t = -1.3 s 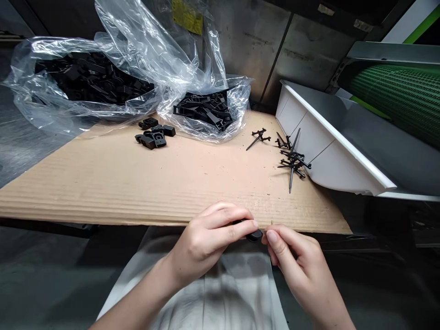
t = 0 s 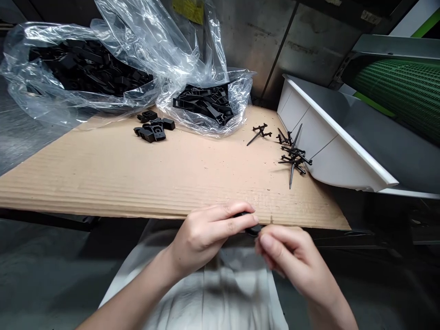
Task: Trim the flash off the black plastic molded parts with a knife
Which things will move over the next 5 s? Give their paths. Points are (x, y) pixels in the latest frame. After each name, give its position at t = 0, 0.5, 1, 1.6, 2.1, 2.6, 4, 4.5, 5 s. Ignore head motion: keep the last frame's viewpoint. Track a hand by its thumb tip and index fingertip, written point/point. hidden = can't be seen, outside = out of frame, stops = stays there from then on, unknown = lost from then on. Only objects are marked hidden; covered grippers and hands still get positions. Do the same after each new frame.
black plastic molded part: (252, 228) (246, 221) (242, 224) (244, 224) (244, 221) stops
small trimming knife: (266, 230) (282, 232) (273, 239) (257, 229) (255, 228) (270, 225) (256, 228) (239, 241) (257, 233)
left hand: (237, 226)/(257, 223) (242, 229)/(258, 218) (242, 229)/(259, 223) (243, 228)/(257, 233) (244, 226)/(257, 231) (245, 227)/(256, 224) (238, 222)/(254, 219) (241, 221)/(255, 215) (241, 222)/(257, 217)
right hand: (256, 241)/(259, 268) (259, 229)/(259, 215) (271, 215)/(264, 224) (261, 236)/(250, 226) (254, 235)/(239, 230) (259, 230)/(257, 219) (258, 235)/(248, 239) (247, 242)/(237, 257) (254, 245)/(243, 229)

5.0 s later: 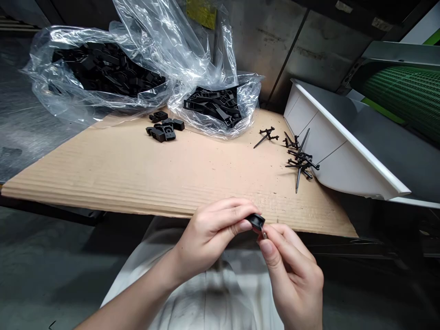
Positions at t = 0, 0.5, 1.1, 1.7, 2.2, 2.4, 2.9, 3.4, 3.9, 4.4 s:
small trimming knife: (265, 235) (265, 235) (264, 231) (265, 235) (269, 243) (275, 231) (278, 217) (265, 229) (273, 227) (274, 230)
left hand: (250, 223)/(266, 219) (249, 223)/(265, 219) (250, 225)/(264, 222) (249, 226)/(267, 223) (251, 223)/(264, 223) (251, 220)/(263, 224) (251, 220)/(263, 226) (251, 219)/(262, 223) (253, 221)/(261, 228) (253, 216)/(259, 234)
right hand: (261, 246)/(251, 231) (261, 246)/(250, 238) (261, 242)/(250, 235) (269, 241)/(258, 242) (268, 247)/(259, 248) (274, 241)/(267, 234) (274, 232)/(269, 222) (265, 237)/(260, 226) (268, 235)/(264, 227) (276, 240)/(270, 227)

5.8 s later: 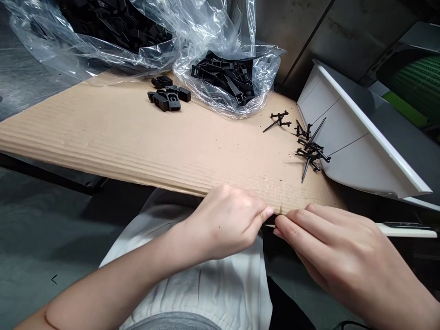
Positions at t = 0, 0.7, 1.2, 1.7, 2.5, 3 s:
black plastic molded part: (271, 219) (269, 220) (268, 217) (267, 217) (263, 214) (263, 207)
small trimming knife: (330, 227) (341, 255) (274, 221) (291, 239) (294, 243) (299, 235)
left hand: (271, 210)/(253, 229) (272, 208)/(258, 225) (270, 202)/(258, 224) (269, 197)/(253, 224) (267, 192)/(244, 216) (267, 186)/(245, 212)
right hand: (290, 232)/(283, 237) (279, 230)/(279, 243) (285, 229)/(275, 228) (274, 240)/(271, 230) (270, 229)/(272, 220) (284, 221)/(284, 221)

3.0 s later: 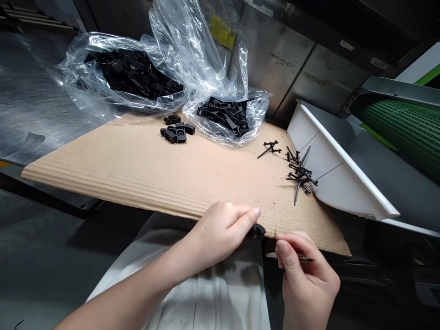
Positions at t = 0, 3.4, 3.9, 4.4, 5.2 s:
black plastic molded part: (172, 119) (252, 254) (245, 210) (246, 212) (248, 214)
small trimming knife: (292, 258) hidden (263, 223) (256, 222) (254, 225)
left hand: (261, 210)/(242, 236) (255, 265)/(266, 258) (241, 213)/(254, 208) (241, 213)/(255, 209) (244, 216)/(255, 211)

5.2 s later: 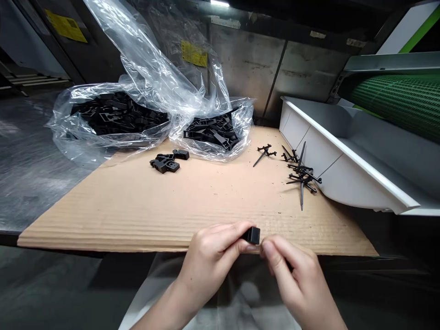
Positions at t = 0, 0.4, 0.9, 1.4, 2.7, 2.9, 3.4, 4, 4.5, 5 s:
black plastic molded part: (252, 236) (245, 227) (245, 233) (248, 236) (255, 246) (256, 248) (253, 248) (250, 245) (251, 247) (255, 256)
small trimming knife: (261, 247) (278, 275) (271, 240) (260, 238) (264, 245) (265, 248) (276, 264) (269, 254) (262, 254) (315, 246)
left hand: (248, 240)/(259, 231) (251, 239)/(257, 229) (247, 235)/(257, 230) (246, 237)/(260, 236) (244, 246)/(259, 242) (244, 248)/(261, 245) (246, 249)/(261, 242) (244, 239)/(260, 244) (247, 235)/(256, 251) (255, 238)/(258, 263)
right hand: (264, 247)/(263, 270) (282, 265)/(272, 285) (274, 252)/(265, 241) (265, 246)/(252, 246) (269, 254)/(263, 267) (269, 254)/(264, 271) (272, 274)/(259, 275) (276, 266)/(263, 259) (269, 262)/(255, 264) (288, 258)/(274, 257)

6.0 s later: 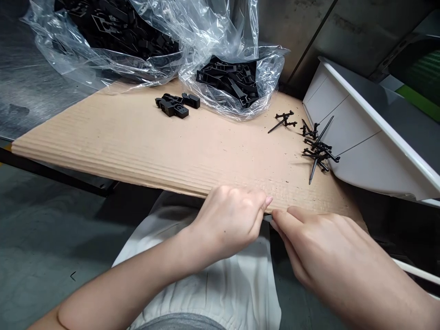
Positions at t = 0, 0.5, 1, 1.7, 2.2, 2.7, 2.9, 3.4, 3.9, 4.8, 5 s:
black plastic molded part: (263, 219) (265, 224) (260, 204) (255, 195) (255, 200) (260, 201) stops
small trimming knife: (354, 250) (342, 265) (302, 252) (294, 216) (285, 220) (271, 217) (270, 211) (269, 209) (274, 205) (271, 207) (286, 208)
left hand: (265, 201)/(255, 219) (264, 195)/(255, 216) (260, 187)/(260, 209) (263, 198)/(271, 194) (245, 197)/(264, 190) (255, 205)/(269, 195) (258, 205)/(267, 198) (257, 206)/(269, 200) stops
right hand: (296, 230)/(283, 237) (274, 248)/(273, 263) (277, 225)/(285, 207) (276, 215)/(280, 189) (280, 230)/(276, 210) (267, 226)/(265, 204) (268, 222)/(263, 199) (268, 219)/(258, 205) (274, 214)/(261, 206) (270, 216)/(258, 207) (281, 216)/(273, 201)

